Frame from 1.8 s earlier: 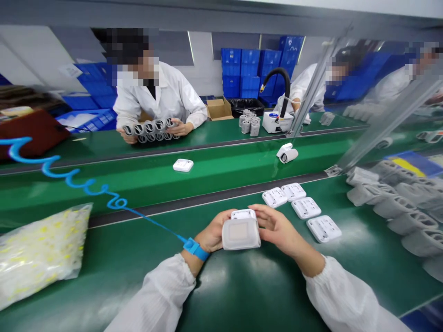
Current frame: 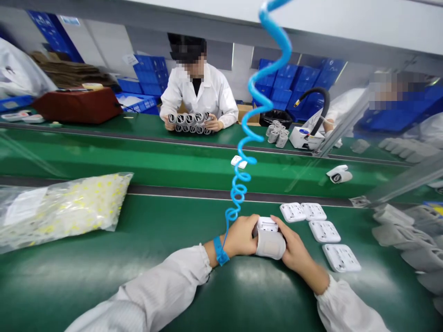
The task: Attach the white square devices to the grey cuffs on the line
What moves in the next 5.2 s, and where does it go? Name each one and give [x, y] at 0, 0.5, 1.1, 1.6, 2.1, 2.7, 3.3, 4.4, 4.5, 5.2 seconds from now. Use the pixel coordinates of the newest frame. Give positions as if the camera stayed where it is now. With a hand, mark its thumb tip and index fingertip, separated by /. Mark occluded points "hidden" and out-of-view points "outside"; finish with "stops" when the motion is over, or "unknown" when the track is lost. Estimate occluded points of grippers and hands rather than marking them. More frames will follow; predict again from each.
white square device: [267, 225] [277, 221] [262, 161] stops
grey rolled cuff: [270, 244] [275, 239] [265, 170] stops
white square device: [239, 161] [239, 161] [239, 161] [282, 161] [302, 183] [267, 212] [270, 218] [266, 219] [266, 220] [276, 222]
grey rolled cuff: [390, 235] [390, 235] [390, 235] [380, 234] [345, 233] [289, 231] [285, 230] [281, 228] [281, 229] [278, 234]
left hand: [264, 243]/[263, 233] [262, 228]/[266, 220] [203, 159]/[203, 155] [274, 170]/[264, 160] [284, 196]/[272, 176] [254, 209]/[246, 198] [266, 224]/[262, 210] [269, 226]/[271, 218] [268, 226]/[271, 219] [267, 235]/[274, 214]
right hand: [274, 242]/[269, 218] [276, 240]/[278, 216] [379, 225]/[420, 240] [364, 226]/[395, 233] unknown

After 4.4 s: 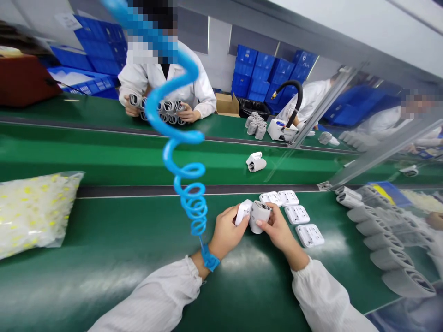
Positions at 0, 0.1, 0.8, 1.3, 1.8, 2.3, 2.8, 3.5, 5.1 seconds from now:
white square device: [243, 212] [243, 213] [251, 212] [247, 213] [270, 215] [263, 227] [260, 225] [258, 220] [245, 160]
grey rolled cuff: [260, 217] [260, 217] [258, 223] [256, 226] [267, 232] [266, 248] [261, 242] [261, 238] [246, 170]
grey rolled cuff: [408, 283] [408, 283] [408, 283] [408, 283] [408, 283] [408, 283] [408, 283] [408, 283] [397, 274]
left hand: [248, 216]/[251, 209] [248, 216]/[251, 209] [247, 225]/[254, 204] [244, 225]/[249, 207] [257, 231]/[254, 216] [253, 246]/[258, 230] [239, 244]/[255, 223] [250, 235]/[254, 213] [225, 159]/[223, 154]
right hand: [256, 221]/[262, 207] [255, 222]/[262, 207] [256, 212]/[253, 210] [259, 213]/[252, 218] [266, 229]/[260, 209] [263, 242]/[254, 219] [264, 243]/[259, 220] [260, 234]/[254, 210] [385, 268]/[412, 270]

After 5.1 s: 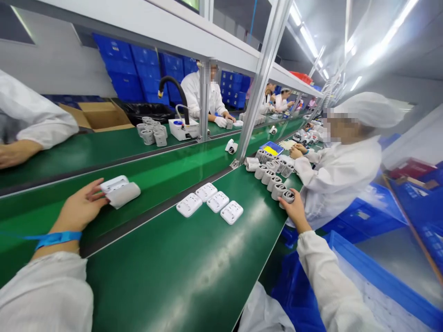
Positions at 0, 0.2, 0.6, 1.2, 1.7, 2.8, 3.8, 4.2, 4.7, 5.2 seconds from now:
white square device: [189, 205] [189, 205] [194, 201] [164, 227] [156, 227] [156, 228] [163, 230] [160, 226] [168, 226] [165, 242]
grey rolled cuff: [287, 196] [284, 194] [288, 185] [185, 214] [168, 222] [166, 225] [167, 235] [165, 237] [164, 244] [161, 260]
left hand: [109, 189]/[104, 184] [127, 196]/[126, 189] [198, 208]/[190, 200] [170, 227]/[160, 219] [172, 226]/[170, 214] [178, 231]/[172, 212] [184, 240]/[182, 213] [183, 237]/[178, 219] [186, 241]/[180, 222] [180, 254]/[186, 242]
right hand: [280, 198]/[291, 189] [279, 198]/[285, 188] [291, 194]/[286, 188] [200, 215]/[194, 200] [186, 222]/[186, 206] [186, 225]/[186, 210] [183, 225]/[191, 221] [190, 214]/[192, 225] [195, 233]/[189, 213] [199, 244]/[179, 231]

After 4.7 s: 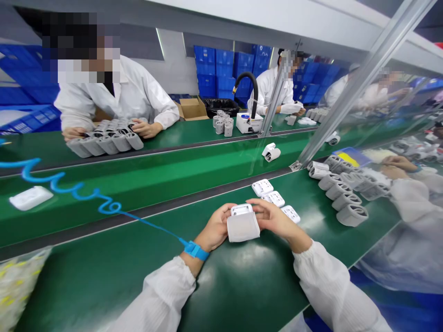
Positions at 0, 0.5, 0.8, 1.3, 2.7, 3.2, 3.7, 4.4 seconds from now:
white square device: [241, 210] [237, 223] [235, 217] [236, 217] [189, 160] stops
grey rolled cuff: [243, 227] [240, 240] [237, 233] [239, 234] [193, 168] stops
white square device: [31, 197] [31, 197] [31, 197] [31, 197] [31, 197] [100, 177] hidden [189, 212]
grey rolled cuff: [352, 215] [352, 215] [352, 215] [352, 215] [351, 209] [339, 200] [324, 188] [226, 214]
left hand: [244, 228]/[238, 209] [235, 236]/[241, 228] [232, 237]/[240, 228] [234, 235]/[238, 227] [165, 160]/[163, 153] [146, 180]/[135, 174] [158, 177]/[158, 176] [214, 211]/[207, 202]
right hand: [252, 224]/[247, 203] [251, 236]/[237, 216] [252, 238]/[240, 215] [248, 237]/[239, 214] [339, 208]/[359, 204] unknown

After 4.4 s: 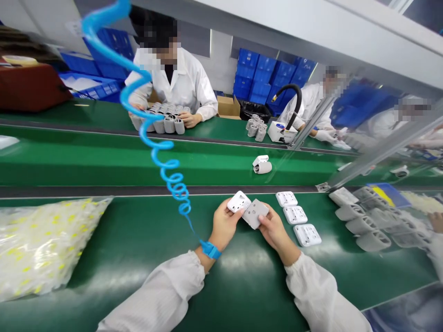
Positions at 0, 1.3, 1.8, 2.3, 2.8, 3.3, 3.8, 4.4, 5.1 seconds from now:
white square device: [239, 203] [250, 211] [259, 214] [263, 231] [262, 225] [264, 225] [262, 223] [266, 220] [276, 223]
grey rolled cuff: [255, 214] [258, 222] [260, 232] [265, 251] [265, 242] [266, 240] [266, 237] [267, 236] [273, 239]
left hand: [245, 208]/[238, 198] [248, 226]/[253, 213] [253, 235]/[250, 216] [254, 246]/[259, 236] [245, 240]/[252, 232] [248, 236]/[255, 233] [246, 236]/[253, 233] [251, 235]/[260, 223] [253, 233]/[259, 220]
right hand: [258, 216]/[258, 204] [254, 214]/[258, 221] [261, 227]/[255, 209] [262, 245]/[252, 223] [265, 242]/[256, 221] [265, 239]/[255, 221] [265, 238]/[255, 222] [265, 235]/[257, 214] [261, 234]/[255, 212]

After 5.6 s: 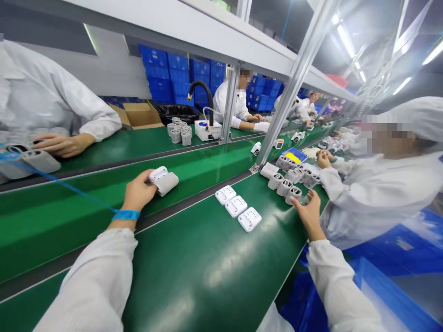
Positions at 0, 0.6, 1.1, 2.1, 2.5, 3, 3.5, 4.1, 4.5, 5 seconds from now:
white square device: [3, 180] outside outside [132, 226] [136, 230] [143, 230] [155, 230] [157, 230] [153, 230] [168, 233]
grey rolled cuff: [293, 196] [289, 189] [284, 183] [174, 231] [172, 231] [176, 228] [180, 232] [180, 237] [172, 245] [182, 251]
left hand: [158, 184]/[157, 173] [45, 194]/[34, 190] [35, 211]/outside [147, 223]/[145, 213] [158, 231]/[145, 226] [165, 235]/[158, 217] [170, 248]/[168, 223] [171, 245]/[169, 220] [174, 244]/[170, 223] [181, 250]/[179, 226]

